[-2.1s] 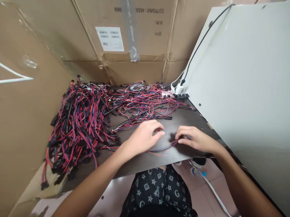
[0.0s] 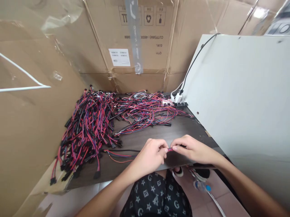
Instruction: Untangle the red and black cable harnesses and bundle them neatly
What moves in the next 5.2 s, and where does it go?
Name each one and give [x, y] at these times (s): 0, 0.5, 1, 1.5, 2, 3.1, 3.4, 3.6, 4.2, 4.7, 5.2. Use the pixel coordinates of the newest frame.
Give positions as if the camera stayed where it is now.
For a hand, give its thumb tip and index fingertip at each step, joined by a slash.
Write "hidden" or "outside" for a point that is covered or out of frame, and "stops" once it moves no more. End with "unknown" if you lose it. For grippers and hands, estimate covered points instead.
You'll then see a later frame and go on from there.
red and black cable harness: [147, 154] [145, 158] [143, 159] [143, 158] [140, 158] [142, 159] [143, 158] stops
black tape strip: hidden hidden hidden hidden hidden hidden hidden hidden [206, 162] [198, 162] [163, 156]
left hand: [167, 149]/[169, 156] [162, 157]/[163, 161] [155, 156]/[159, 160] [154, 155]/[159, 160] [157, 154]/[160, 159] [160, 158]/[158, 164] [155, 157]/[157, 163] [156, 157]/[159, 163] [160, 155]/[161, 160] [159, 155]/[159, 161] [159, 157]/[161, 162]
right hand: [172, 148]/[172, 154] [172, 153]/[176, 160] [171, 149]/[168, 154] [168, 152]/[167, 159] [164, 153]/[165, 162] [163, 155]/[166, 162] [164, 155]/[166, 163] [168, 159]/[164, 158] [207, 163]/[204, 165] [199, 167]/[198, 168] [170, 161]/[173, 161]

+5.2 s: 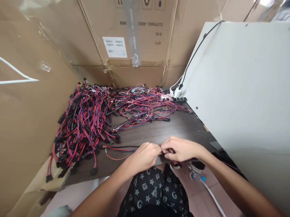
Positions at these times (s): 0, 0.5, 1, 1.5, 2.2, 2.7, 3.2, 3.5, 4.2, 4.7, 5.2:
red and black cable harness: [143, 152] [144, 151] [143, 149] [143, 145] [138, 140] [138, 140] [139, 141] [139, 140] [138, 143] [137, 144] [133, 146]
black tape strip: [162, 151] [161, 148] [161, 147] [159, 138] [155, 133] [154, 134] [155, 134] [154, 136] [154, 134] [155, 134] [151, 136]
left hand: [158, 153]/[159, 157] [159, 150]/[159, 156] [159, 149]/[162, 156] [157, 143]/[159, 149] [152, 134]/[152, 140] [153, 135]/[153, 141] [153, 135]/[154, 140] [152, 135]/[151, 141] [152, 136]/[152, 141] [151, 135]/[154, 140] [150, 138]/[148, 140]
right hand: [169, 156]/[172, 156] [165, 151]/[169, 151] [165, 150]/[168, 151] [163, 144]/[166, 141] [158, 134]/[160, 135] [156, 135]/[156, 138] [155, 133]/[155, 138] [158, 135]/[153, 136] [153, 132]/[157, 137] [156, 131]/[155, 132] [156, 138]/[153, 141]

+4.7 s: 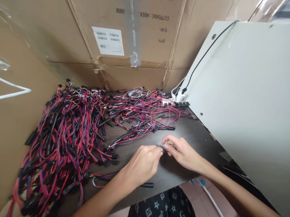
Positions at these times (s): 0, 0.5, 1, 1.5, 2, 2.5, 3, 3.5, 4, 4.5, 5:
red and black cable harness: [143, 165] [139, 172] [144, 169] [145, 166] [149, 150] [148, 156] [150, 152] [155, 145] [156, 146] [157, 151] [156, 151]
black tape strip: [164, 150] [161, 156] [167, 157] [165, 154] hidden hidden hidden hidden hidden hidden hidden
black tape strip: hidden hidden hidden hidden hidden hidden hidden hidden [230, 168] [196, 143] [156, 149]
left hand: [160, 153]/[163, 158] [162, 161]/[159, 162] [165, 160]/[165, 164] [163, 155]/[160, 162] [148, 151]/[149, 161] [145, 158]/[143, 169] [149, 153]/[148, 160] [154, 146]/[154, 151] [154, 147]/[154, 152] [154, 150]/[156, 158] [153, 152]/[154, 160]
right hand: [165, 146]/[163, 148] [167, 158]/[162, 160] [164, 158]/[169, 160] [166, 155]/[164, 157] [191, 143]/[183, 144] [188, 142]/[182, 144] [188, 135]/[183, 137] [221, 145]/[215, 136] [231, 170]/[226, 168] [197, 147]/[195, 148] [157, 146]/[151, 147]

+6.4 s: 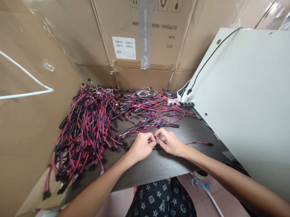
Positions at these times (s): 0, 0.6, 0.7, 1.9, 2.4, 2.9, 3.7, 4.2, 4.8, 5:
black tape strip: [157, 141] [156, 142] [156, 142] [158, 144] [159, 143] [159, 147] [158, 143] [159, 140] [158, 141] [156, 141]
left hand: [153, 143]/[155, 145] [154, 144]/[156, 143] [153, 144]/[156, 145] [156, 148]/[154, 145] [161, 146]/[156, 145] [160, 148]/[156, 148] [155, 144]/[154, 150] [157, 141]/[159, 143] [158, 141]/[158, 145] [156, 142]/[156, 145]
right hand: [159, 141]/[157, 138] [159, 142]/[157, 138] [160, 142]/[157, 138] [159, 146]/[159, 146] [159, 142]/[160, 145] [165, 147]/[160, 152] [158, 142]/[157, 133] [161, 139]/[158, 137] [163, 143]/[162, 145] [160, 143]/[161, 144]

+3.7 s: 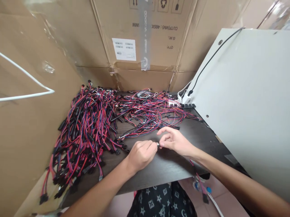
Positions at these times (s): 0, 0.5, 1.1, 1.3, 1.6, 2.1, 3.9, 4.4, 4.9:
red and black cable harness: [159, 146] [159, 143] [158, 144] [156, 144] [158, 146] [152, 164] [85, 156] [83, 123] hidden
black tape strip: [159, 146] [160, 142] [158, 144] [156, 144] [158, 146] hidden [65, 204] hidden hidden
left hand: [155, 147]/[154, 153] [157, 144]/[159, 146] [158, 144]/[158, 148] [156, 145]/[156, 148] [156, 148]/[157, 155] [149, 170]/[148, 180] [103, 127]/[100, 135] [96, 100]/[85, 96] [105, 98]/[102, 96]
right hand: [159, 145]/[158, 136] [161, 142]/[158, 140] [163, 146]/[162, 148] [160, 146]/[161, 147] [160, 148]/[162, 153] [158, 170]/[161, 174] unknown

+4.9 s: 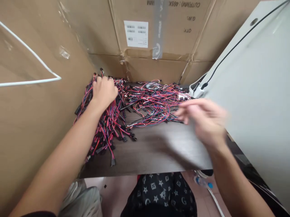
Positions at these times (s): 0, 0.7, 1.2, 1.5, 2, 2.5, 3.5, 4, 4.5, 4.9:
red and black cable harness: hidden [203, 52] [246, 31] [141, 85] [123, 105] [124, 105] [119, 96] [131, 105] [136, 111] [133, 116]
red and black cable harness: hidden hidden hidden hidden hidden [154, 95] [197, 74] [137, 103] [140, 106] [138, 114]
left hand: [114, 86]/[112, 84] [134, 97]/[137, 97] [152, 103]/[155, 98] [144, 96]/[145, 90] [121, 89]/[131, 91] [128, 101]/[130, 90] [123, 83]/[125, 94] [139, 96]/[141, 96] [143, 100]/[150, 103] [128, 89]/[146, 106]

